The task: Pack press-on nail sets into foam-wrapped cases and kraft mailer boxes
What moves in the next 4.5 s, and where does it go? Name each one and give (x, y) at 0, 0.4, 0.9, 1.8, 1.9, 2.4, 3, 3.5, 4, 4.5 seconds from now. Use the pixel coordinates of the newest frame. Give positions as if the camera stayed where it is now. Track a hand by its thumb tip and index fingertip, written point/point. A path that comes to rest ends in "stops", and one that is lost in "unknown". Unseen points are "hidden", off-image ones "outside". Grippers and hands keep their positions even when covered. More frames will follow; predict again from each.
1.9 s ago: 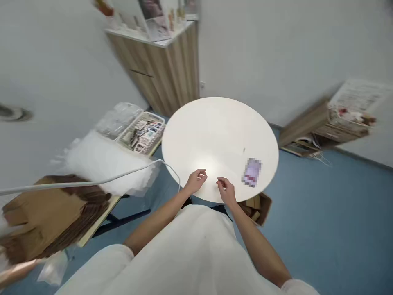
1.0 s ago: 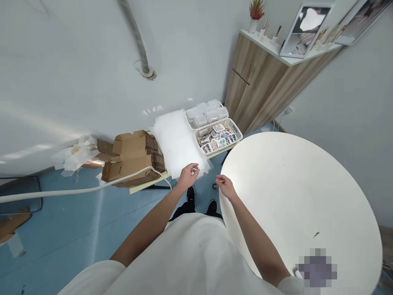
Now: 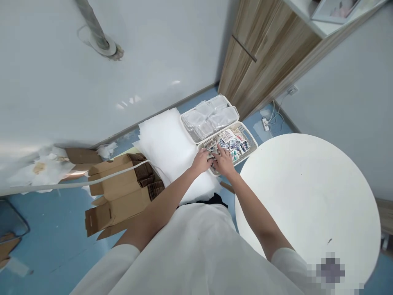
white card of press-on nails: hidden hidden (214, 150) (235, 203) (246, 213) (279, 240) (274, 229) (259, 203) (246, 187) (250, 190)
left hand: (212, 160)/(213, 154) (212, 155)/(214, 148) (210, 147)/(212, 143) (230, 197)/(231, 194) (240, 206)/(241, 201) (282, 245)/(272, 239) (277, 224)/(273, 218) (253, 208)/(260, 195) (241, 190)/(247, 181) (240, 197)/(246, 187)
right hand: (215, 161)/(212, 155) (216, 152)/(212, 150) (220, 151)/(217, 147) (244, 216)/(248, 210) (253, 226)/(253, 223) (269, 248)/(266, 247) (270, 239)/(287, 228) (256, 212)/(267, 201) (243, 194)/(253, 186) (249, 206)/(252, 195)

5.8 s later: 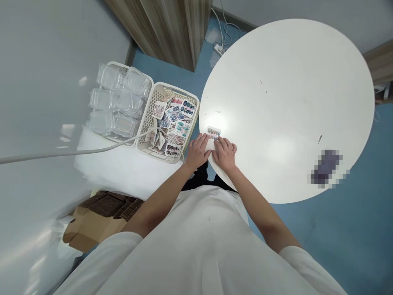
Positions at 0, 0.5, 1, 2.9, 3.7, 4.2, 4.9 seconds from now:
clear hinged plastic case: hidden hidden hidden (112, 128) (177, 167) (246, 183) (275, 178)
left hand: (211, 150)/(209, 137) (211, 150)/(210, 137) (210, 161)/(207, 148) (116, 135)/(101, 126) (174, 178)/(167, 172) (241, 197)/(237, 185) (276, 179)/(269, 171)
right hand: (215, 151)/(214, 142) (216, 152)/(215, 142) (222, 163)/(220, 153) (109, 125)/(114, 121) unknown

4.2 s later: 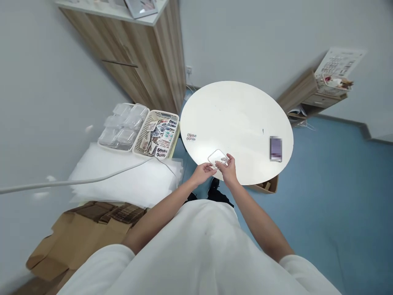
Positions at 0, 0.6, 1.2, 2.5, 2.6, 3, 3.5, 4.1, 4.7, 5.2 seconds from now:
clear hinged plastic case: (217, 159) (239, 154) (238, 148) (238, 149) (240, 150) (242, 149) (243, 151) (238, 155) (237, 154) (238, 149)
left hand: (216, 169)/(213, 165) (237, 153)/(234, 152) (235, 153)/(231, 149) (234, 158)/(234, 143) (234, 158)/(234, 143) (237, 157)/(232, 142) (236, 158)/(233, 152) (233, 161)/(230, 156) (229, 163)/(228, 158) (230, 157)/(230, 153)
right hand: (218, 162)/(227, 154) (243, 152)/(241, 148) (244, 152)/(245, 149) (242, 159)/(243, 149) (244, 158)/(244, 148) (246, 157)/(247, 149) (253, 148)/(247, 148) (246, 156)/(244, 154) (241, 163)/(241, 160) (242, 158)/(241, 154)

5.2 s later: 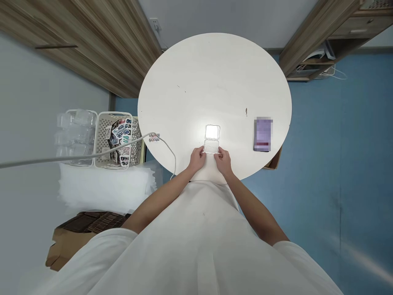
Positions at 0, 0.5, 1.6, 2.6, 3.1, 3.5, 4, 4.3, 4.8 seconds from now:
white card of press-on nails: (154, 137) (154, 137) (155, 138) (155, 138) (155, 138) (163, 141) (201, 153) (211, 149) (212, 147)
left hand: (204, 154)/(206, 147) (204, 155)/(204, 147) (156, 145)/(152, 132) (158, 146)/(155, 133) (157, 145)/(154, 133) (163, 149)/(161, 134) (197, 160)/(199, 146) (206, 156)/(207, 143) (207, 155)/(207, 140)
right hand: (216, 154)/(218, 147) (216, 156)/(218, 148) (163, 145)/(165, 132) (163, 144)/(163, 134) (162, 145)/(160, 134) (172, 148)/(170, 134) (206, 161)/(207, 145) (215, 156)/(215, 142) (215, 154)/(216, 140)

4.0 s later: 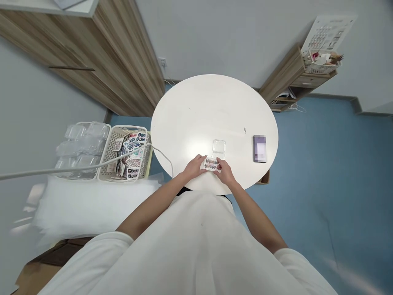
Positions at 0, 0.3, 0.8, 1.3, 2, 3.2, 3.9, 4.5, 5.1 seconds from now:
white card of press-on nails: (211, 164) (219, 160) (219, 159) (217, 157) (208, 166) (209, 176) (229, 171) (233, 166) (215, 163)
clear hinged plastic case: (219, 152) (219, 152) (219, 154) (217, 153) (209, 161) (209, 176) (228, 170) (232, 165) (215, 162)
left hand: (206, 171)/(207, 158) (214, 167)/(214, 156) (214, 166)/(214, 153) (213, 162)/(209, 157) (204, 163)/(202, 161) (203, 175)/(203, 171) (222, 169)/(221, 165) (230, 170)/(226, 170) (210, 169)/(207, 163)
right hand: (214, 171)/(215, 157) (221, 167)/(221, 155) (221, 166)/(221, 153) (219, 164)/(221, 153) (212, 169)/(218, 156) (220, 176)/(219, 170) (236, 173)/(238, 169) (237, 168)/(239, 164) (221, 164)/(222, 161)

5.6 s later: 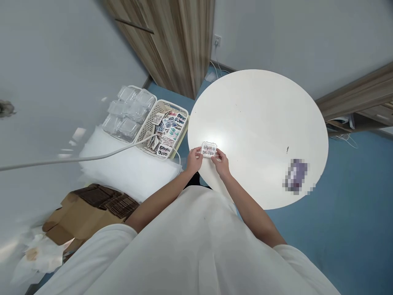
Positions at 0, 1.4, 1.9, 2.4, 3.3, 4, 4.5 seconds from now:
white card of press-on nails: (209, 150) (199, 135) stops
clear hinged plastic case: (209, 149) (199, 135) stops
white foam sheet: (127, 166) (127, 166) (127, 166) (127, 166) (125, 167) (121, 166) (119, 169)
left hand: (204, 155)/(202, 148) (194, 150)/(189, 138) (182, 174)/(180, 167) (143, 195)/(137, 190) (145, 169)/(145, 167) (133, 171)/(138, 171) (129, 178)/(125, 176)
right hand: (213, 157)/(217, 149) (196, 149)/(208, 138) (198, 176)/(200, 164) (166, 185)/(165, 180) (154, 174)/(147, 163) (138, 170)/(137, 164) (139, 169)/(121, 164)

